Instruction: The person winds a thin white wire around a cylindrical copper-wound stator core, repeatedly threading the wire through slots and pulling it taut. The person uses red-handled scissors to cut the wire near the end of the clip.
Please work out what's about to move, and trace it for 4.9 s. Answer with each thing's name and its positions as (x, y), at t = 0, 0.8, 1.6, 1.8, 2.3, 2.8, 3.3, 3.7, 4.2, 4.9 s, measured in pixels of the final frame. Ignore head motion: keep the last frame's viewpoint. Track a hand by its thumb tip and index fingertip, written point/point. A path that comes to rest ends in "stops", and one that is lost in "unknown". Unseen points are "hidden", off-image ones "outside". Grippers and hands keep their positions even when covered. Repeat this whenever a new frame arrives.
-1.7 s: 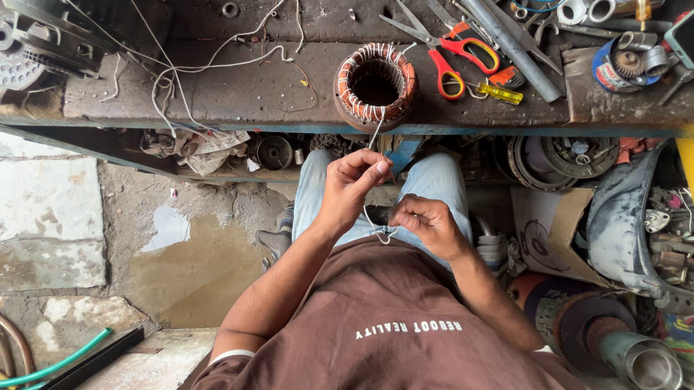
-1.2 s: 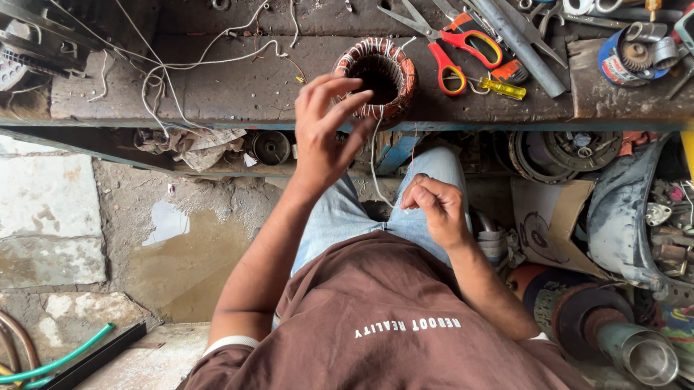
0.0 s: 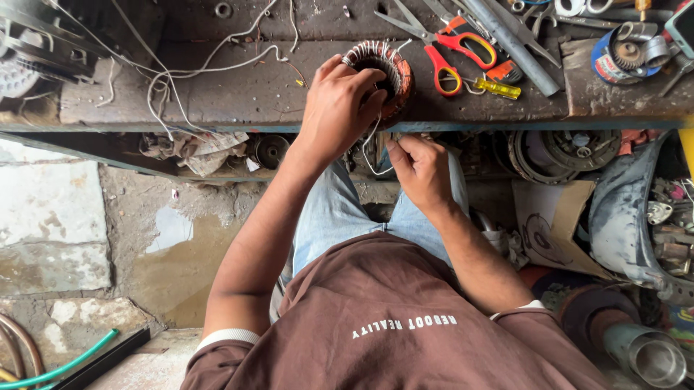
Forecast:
white lacing string: (365, 157) (372, 142) (393, 155) (428, 130) (429, 146) (400, 127) (385, 105) (388, 102) (399, 134) (436, 157)
left hand: (381, 95)/(380, 78) (377, 71)/(383, 49) (455, 242)/(474, 245) (398, 222)/(412, 218) (396, 224)/(404, 216) (373, 98)/(363, 89) (375, 96)/(359, 98) (376, 99)/(359, 98) (378, 105)/(359, 104) (278, 351)/(265, 340)
right hand: (388, 140)/(408, 158) (388, 158)/(379, 160) (438, 147)/(384, 167) (473, 148)/(424, 139) (435, 155)/(420, 157) (416, 137)/(412, 148) (384, 103)/(398, 119) (391, 103)/(401, 121) (409, 152)/(411, 152) (457, 186)/(454, 196)

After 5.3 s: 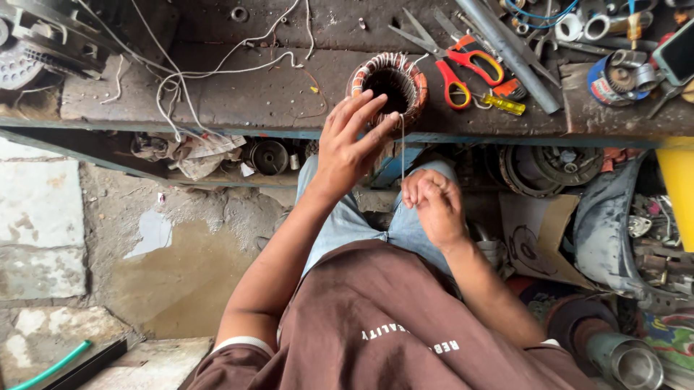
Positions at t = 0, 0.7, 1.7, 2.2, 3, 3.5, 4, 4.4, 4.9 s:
white lacing string: (402, 160) (394, 177) (370, 181) (384, 207) (393, 186) (390, 173) (395, 143) (391, 152) (381, 155)
thin copper wire needle: hidden hidden (417, 159) (426, 166) (417, 132) (407, 133) (398, 119) (397, 121) hidden
left hand: (387, 139)/(398, 111) (412, 232)/(423, 201) (384, 207)/(378, 199) (374, 176)/(370, 170) (357, 213)/(353, 211) (357, 212)/(354, 209) (357, 189)/(355, 187) (400, 93)/(402, 84) (380, 80)/(375, 85)
right hand: (428, 182)/(430, 200) (406, 230)/(402, 233) (430, 176)/(432, 171) (441, 177)/(445, 171) (424, 145)/(429, 144) (407, 147)/(408, 141) (397, 146)/(413, 120) (390, 168)/(388, 140) (401, 170)/(400, 137)

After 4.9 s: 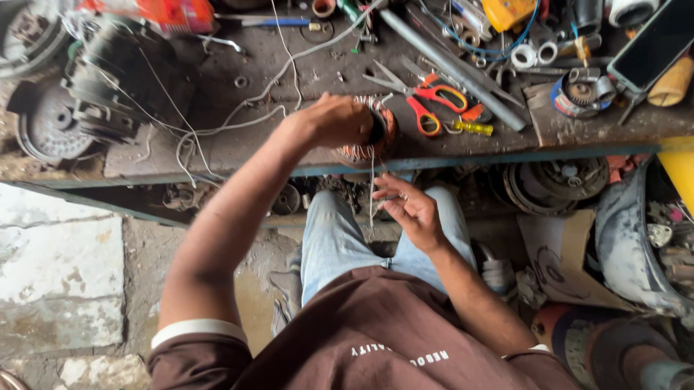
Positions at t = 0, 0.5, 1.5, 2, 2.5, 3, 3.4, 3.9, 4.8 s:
white lacing string: (372, 195) (378, 131) (415, 168) (406, 190) (432, 186) (395, 185) (396, 184) (391, 184) (403, 185)
left hand: (364, 133)/(360, 137) (252, 72)/(262, 74) (387, 238)/(387, 240) (371, 155)/(364, 146) (360, 147)/(357, 142) (367, 153)/(361, 149) (370, 158)/(368, 145) (378, 160)/(365, 145) (420, 254)/(423, 227)
right hand: (388, 206)/(385, 178) (423, 218)/(421, 211) (435, 180)/(426, 172) (430, 216)/(418, 222) (462, 214)/(448, 221) (428, 203)/(431, 220) (430, 193)/(434, 209) (422, 193)/(426, 211) (422, 244)/(416, 240)

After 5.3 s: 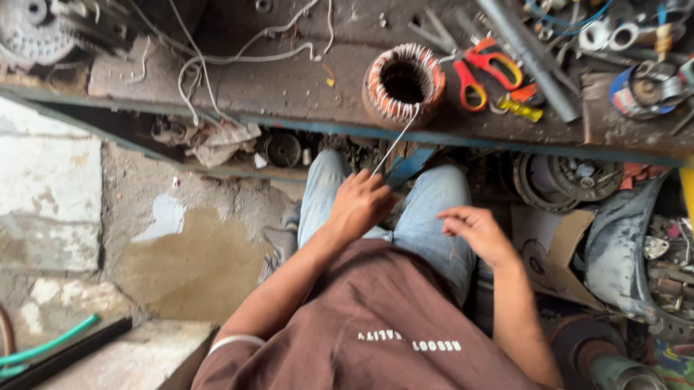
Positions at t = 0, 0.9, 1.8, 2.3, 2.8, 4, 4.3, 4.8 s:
white lacing string: (388, 154) (372, 172) (388, 175) (381, 171) (428, 163) (387, 157) (394, 121) (381, 125)
thin copper wire needle: hidden hidden hidden hidden (436, 158) (401, 106) (407, 117) hidden
left hand: (395, 202)/(382, 202) (385, 216)/(376, 203) (387, 199)/(388, 199) (381, 188)/(382, 189) (408, 191)/(419, 159) (388, 183)/(379, 169) (400, 98)/(396, 91) (400, 91)/(410, 83)
right hand: (447, 223)/(439, 218) (425, 184)/(431, 172) (415, 216)/(419, 192) (436, 227)/(416, 233) (462, 185)/(438, 186) (396, 142)/(397, 136) (388, 156)/(388, 141) (381, 154)/(382, 142)

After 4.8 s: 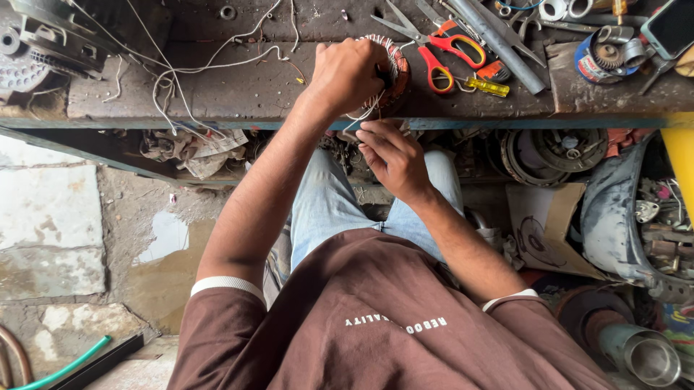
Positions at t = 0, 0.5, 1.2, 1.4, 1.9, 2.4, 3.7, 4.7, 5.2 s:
white lacing string: (360, 117) (383, 101) (409, 150) (442, 133) (409, 139) (409, 145) (395, 146) (370, 148) (336, 138)
left hand: (375, 82)/(384, 72) (415, 11)/(406, 4) (479, 275)/(490, 270) (465, 270)/(473, 267) (380, 126)/(383, 109) (377, 104)/(377, 91) (391, 121)/(380, 94) (391, 199)/(389, 184) (357, 170)/(353, 157)
right hand: (362, 145)/(362, 134) (380, 173)/(383, 156) (452, 148)/(407, 154) (462, 152)/(441, 140) (432, 163)/(420, 170) (426, 170)/(413, 173) (421, 170)/(421, 191) (400, 189)/(388, 190) (413, 184)/(404, 182)

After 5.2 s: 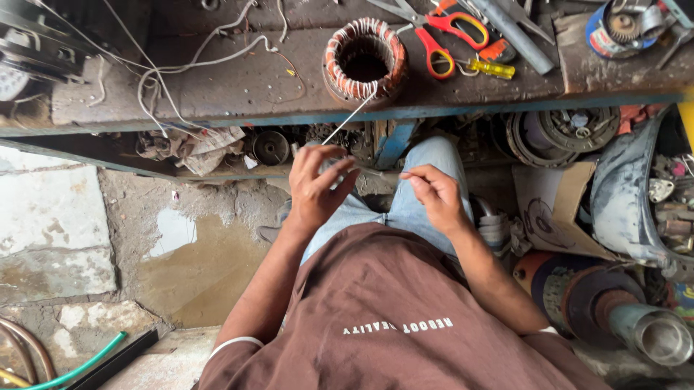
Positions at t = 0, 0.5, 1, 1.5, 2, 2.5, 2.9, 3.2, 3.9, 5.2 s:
white lacing string: (331, 136) (375, 148) (375, 150) (391, 149) (394, 148) (379, 132) (367, 145) (375, 149) (367, 149) (364, 135)
thin copper wire needle: (393, 173) hidden hidden hidden hidden (391, 90) (387, 108) (385, 113) (386, 110) hidden
left hand: (353, 169)/(348, 157) (243, 59)/(231, 46) (258, 49)/(235, 38) (255, 44)/(243, 43) (258, 50)/(249, 57) stops
right hand: (413, 180)/(404, 178) (446, 166)/(432, 180) (381, 195)/(385, 194) (400, 156)/(403, 152) (418, 143)/(421, 136) (405, 117)/(412, 113) (383, 137)/(385, 131) (387, 139)/(387, 134) (388, 135)/(392, 129) (383, 108)/(376, 89)

